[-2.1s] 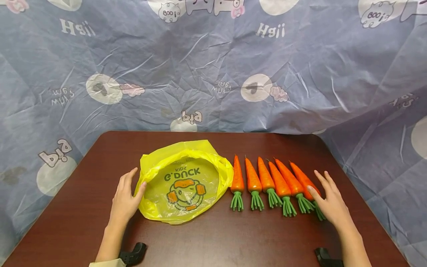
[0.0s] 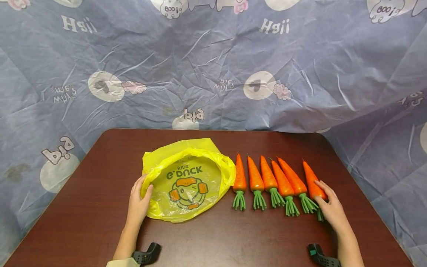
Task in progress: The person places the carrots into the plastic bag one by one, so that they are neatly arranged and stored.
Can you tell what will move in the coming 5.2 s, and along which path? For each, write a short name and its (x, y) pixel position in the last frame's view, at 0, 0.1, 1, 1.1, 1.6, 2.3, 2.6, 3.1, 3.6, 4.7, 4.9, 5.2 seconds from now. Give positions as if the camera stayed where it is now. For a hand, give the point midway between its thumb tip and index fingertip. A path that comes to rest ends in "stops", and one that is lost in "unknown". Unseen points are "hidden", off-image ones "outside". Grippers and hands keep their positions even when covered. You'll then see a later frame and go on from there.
orange toy carrot: (314, 185) (314, 185) (316, 188) (317, 188) (319, 181) (313, 179) (305, 179) (285, 183) (262, 189) (210, 204) (201, 204) (185, 201)
right hand: (321, 187) (321, 188) (322, 188) (323, 189) (325, 183) (318, 181) (311, 182) (292, 187) (268, 195) (215, 209) (205, 209) (189, 204)

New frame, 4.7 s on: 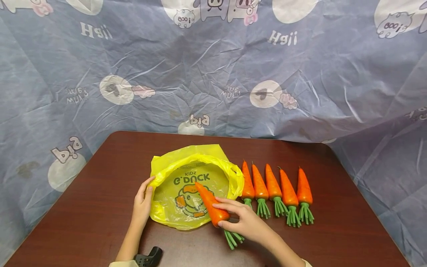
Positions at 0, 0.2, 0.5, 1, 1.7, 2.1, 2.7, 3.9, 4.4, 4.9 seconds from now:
orange toy carrot: (215, 209) (206, 209) (190, 206) (178, 196) (164, 190) (162, 191) (162, 188) stops
right hand: (220, 214) (210, 214) (194, 208) (179, 197) (163, 189) (162, 190) (163, 188) (167, 186) (168, 187) (177, 186)

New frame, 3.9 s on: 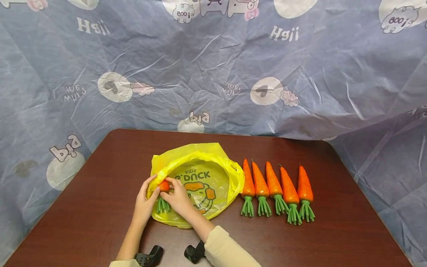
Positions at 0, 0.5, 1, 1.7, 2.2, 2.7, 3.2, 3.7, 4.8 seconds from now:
right hand: (167, 185) (168, 186) (177, 185) (189, 183) (208, 178) (232, 182) (263, 185) (298, 180) (306, 188)

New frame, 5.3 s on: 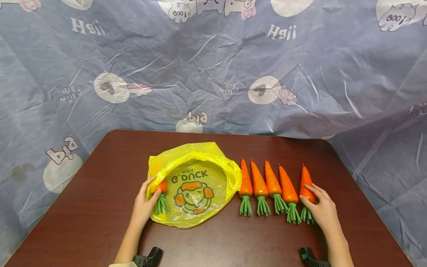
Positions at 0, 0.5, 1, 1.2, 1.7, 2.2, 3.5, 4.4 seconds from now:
orange toy carrot: (307, 189) (309, 188) (297, 184) (290, 183) (270, 186) (257, 191) (215, 203) (187, 194)
right hand: (308, 190) (310, 188) (301, 185) (293, 184) (273, 188) (260, 194) (217, 208) (188, 198)

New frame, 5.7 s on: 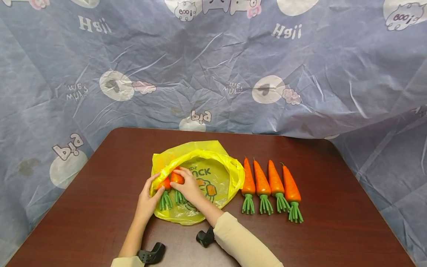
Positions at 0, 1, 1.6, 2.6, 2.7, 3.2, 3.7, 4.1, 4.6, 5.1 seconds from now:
right hand: (176, 176) (178, 184) (191, 181) (218, 173) (223, 174) (242, 178) (268, 182) (283, 185) (288, 186) (292, 191)

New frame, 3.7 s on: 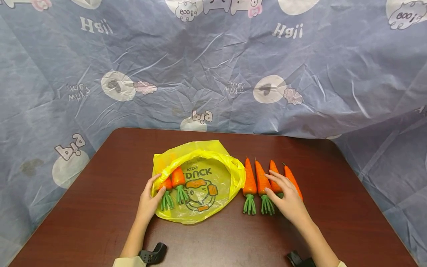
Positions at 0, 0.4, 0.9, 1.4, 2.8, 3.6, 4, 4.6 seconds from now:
orange toy carrot: (294, 185) (294, 185) (292, 188) (294, 190) (280, 188) (247, 199) (231, 201) (212, 193)
right hand: (269, 183) (285, 185) (290, 186) (294, 191) (280, 192) (248, 204) (232, 207) (213, 198)

